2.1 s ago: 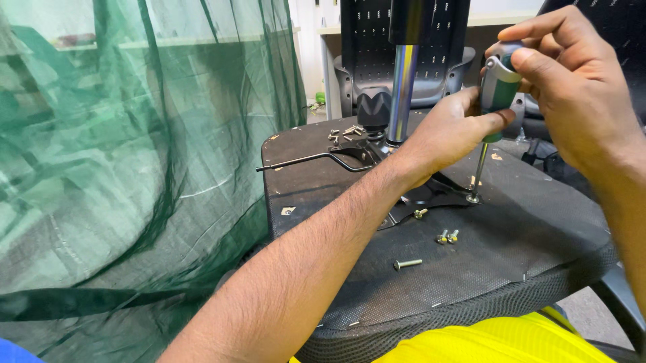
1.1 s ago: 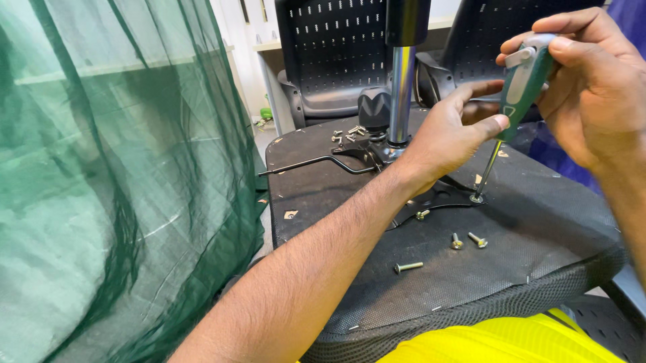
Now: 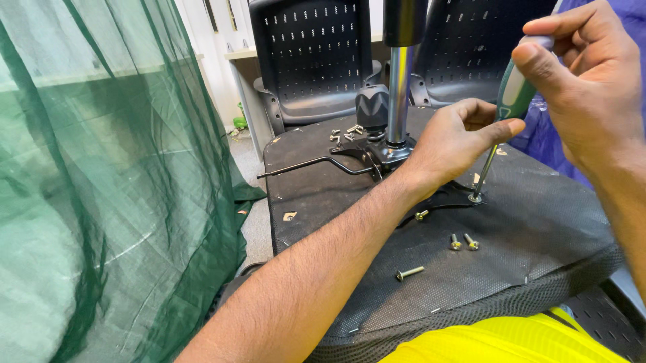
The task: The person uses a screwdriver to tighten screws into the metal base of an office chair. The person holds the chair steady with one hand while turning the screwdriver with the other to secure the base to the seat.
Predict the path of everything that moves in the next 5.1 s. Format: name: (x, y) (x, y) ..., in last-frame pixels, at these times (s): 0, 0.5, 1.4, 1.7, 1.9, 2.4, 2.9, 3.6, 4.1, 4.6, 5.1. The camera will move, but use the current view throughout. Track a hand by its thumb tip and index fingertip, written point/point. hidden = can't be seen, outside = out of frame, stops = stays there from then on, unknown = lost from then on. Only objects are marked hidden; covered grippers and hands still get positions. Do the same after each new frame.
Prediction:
green and grey screwdriver: (510, 109) (507, 109) (508, 109) (515, 104) (512, 109) (513, 103) (521, 101) (518, 107) (514, 104) (515, 111) (518, 106)
silver screw with washer: (474, 198) (475, 202) (476, 196) (479, 194) (482, 196) (489, 194) (485, 192) (490, 197) stops
left hand: (517, 127)/(503, 121) (509, 121)/(505, 114) (511, 123)/(505, 111) (511, 125)/(505, 113) (519, 133)/(497, 120) (519, 77)/(505, 51) (548, 82)/(523, 61) (541, 102)/(509, 59) (538, 94)/(511, 47) (543, 86)/(517, 47) (541, 93)/(519, 47)
right hand: (521, 49)/(538, 29) (545, 44)/(531, 32) (540, 41)/(538, 27) (565, 25)/(551, 17) (513, 63)/(539, 30) (553, 36)/(536, 13) (525, 44)/(550, 26) (505, 48)/(538, 34) (554, 23)/(545, 22) (528, 34)/(530, 24) (511, 57)/(539, 25)

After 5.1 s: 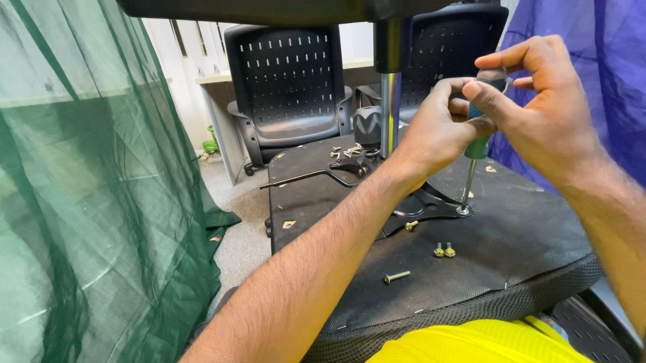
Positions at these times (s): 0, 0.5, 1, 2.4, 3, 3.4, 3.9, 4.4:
left hand: (499, 121)/(478, 83) (500, 116)/(487, 79) (505, 128)/(483, 98) (502, 123)/(486, 106) (498, 121)/(492, 103) (509, 130)/(472, 115) (483, 123)/(488, 111) (505, 137)/(475, 119)
right hand: (471, 92)/(491, 67) (511, 74)/(496, 60) (481, 89)/(502, 73) (493, 79)/(496, 68) (507, 76)/(494, 67) (479, 92)/(488, 75) (505, 82)/(489, 66) (470, 92)/(492, 73)

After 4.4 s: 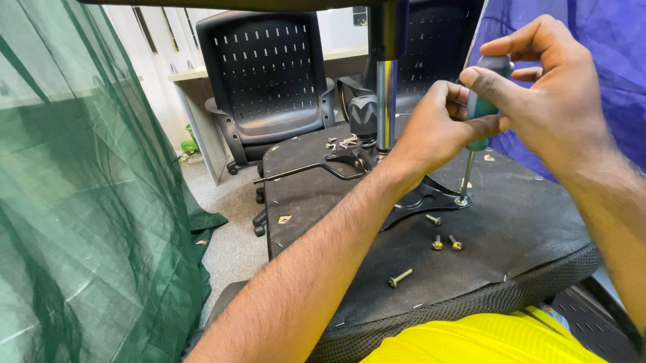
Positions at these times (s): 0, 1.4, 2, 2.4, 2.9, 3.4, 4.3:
left hand: (506, 123)/(473, 106) (498, 112)/(486, 94) (496, 113)/(495, 97) (510, 128)/(471, 110) (491, 110)/(487, 93) (509, 113)/(493, 95) (498, 105)/(494, 89)
right hand: (471, 76)/(493, 54) (510, 45)/(501, 45) (513, 57)/(500, 46) (474, 77)/(498, 54) (518, 60)/(499, 49) (501, 59)/(504, 52) (509, 59)/(496, 52)

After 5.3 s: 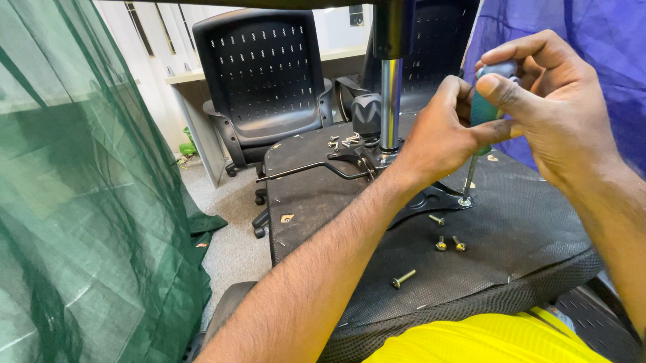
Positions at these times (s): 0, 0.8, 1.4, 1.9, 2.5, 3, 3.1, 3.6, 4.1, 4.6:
left hand: (514, 128)/(481, 107) (513, 124)/(480, 103) (497, 119)/(480, 104) (492, 114)/(490, 102) (492, 113)/(485, 98) (501, 122)/(478, 105) (492, 112)/(484, 97) (502, 121)/(471, 110) (490, 114)/(481, 99) (480, 103)/(481, 88)
right hand: (487, 83)/(493, 61) (485, 82)/(493, 60) (503, 61)/(503, 49) (510, 63)/(502, 54) (498, 69)/(491, 57) (477, 81)/(496, 63) (486, 71)/(492, 57) (468, 78)/(496, 64) (497, 52)/(487, 54) (489, 71)/(481, 57)

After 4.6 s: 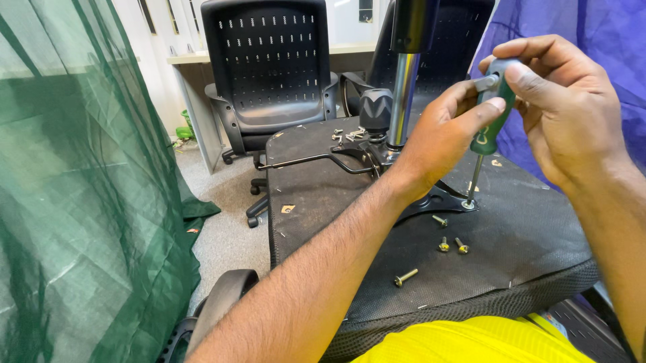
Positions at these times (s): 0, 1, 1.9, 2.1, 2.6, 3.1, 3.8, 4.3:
green and grey screwdriver: (490, 127) (486, 127) (494, 128) (494, 129) (490, 129) (493, 126) (498, 126) (504, 130)
left hand: (498, 104)/(499, 89) (505, 117)/(485, 95) (509, 126)/(484, 106) (511, 123)/(485, 101) (517, 127)/(484, 102) (502, 99)/(503, 84) (512, 111)/(508, 95) (533, 128)/(494, 105)
right hand: (515, 70)/(508, 54) (522, 64)/(510, 58) (493, 83)/(517, 58) (500, 72)/(512, 56) (492, 86)/(512, 65) (532, 59)/(521, 54) (540, 65)/(530, 52) (516, 78)/(528, 62)

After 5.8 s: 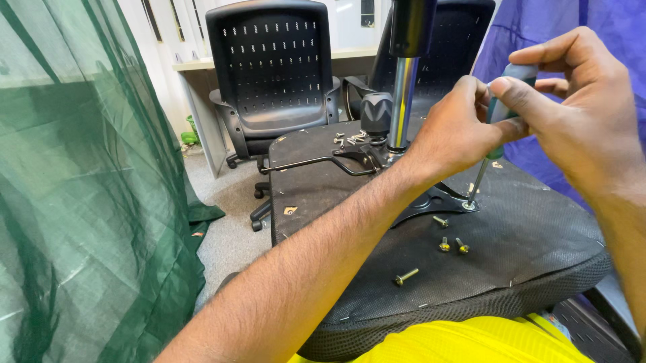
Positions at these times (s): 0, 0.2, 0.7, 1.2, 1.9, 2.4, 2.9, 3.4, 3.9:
left hand: (532, 129)/(487, 106) (522, 114)/(510, 100) (528, 127)/(480, 107) (523, 120)/(502, 95) (519, 114)/(503, 94) (517, 109)/(501, 90) (535, 131)/(498, 106) (530, 125)/(497, 102) (529, 116)/(509, 100)
right hand: (500, 89)/(522, 63) (529, 69)/(519, 51) (496, 86)/(520, 60) (535, 62)/(528, 53) (547, 66)/(528, 53) (530, 75)/(520, 55) (513, 79)/(533, 59) (518, 78)/(524, 61) (538, 69)/(523, 58)

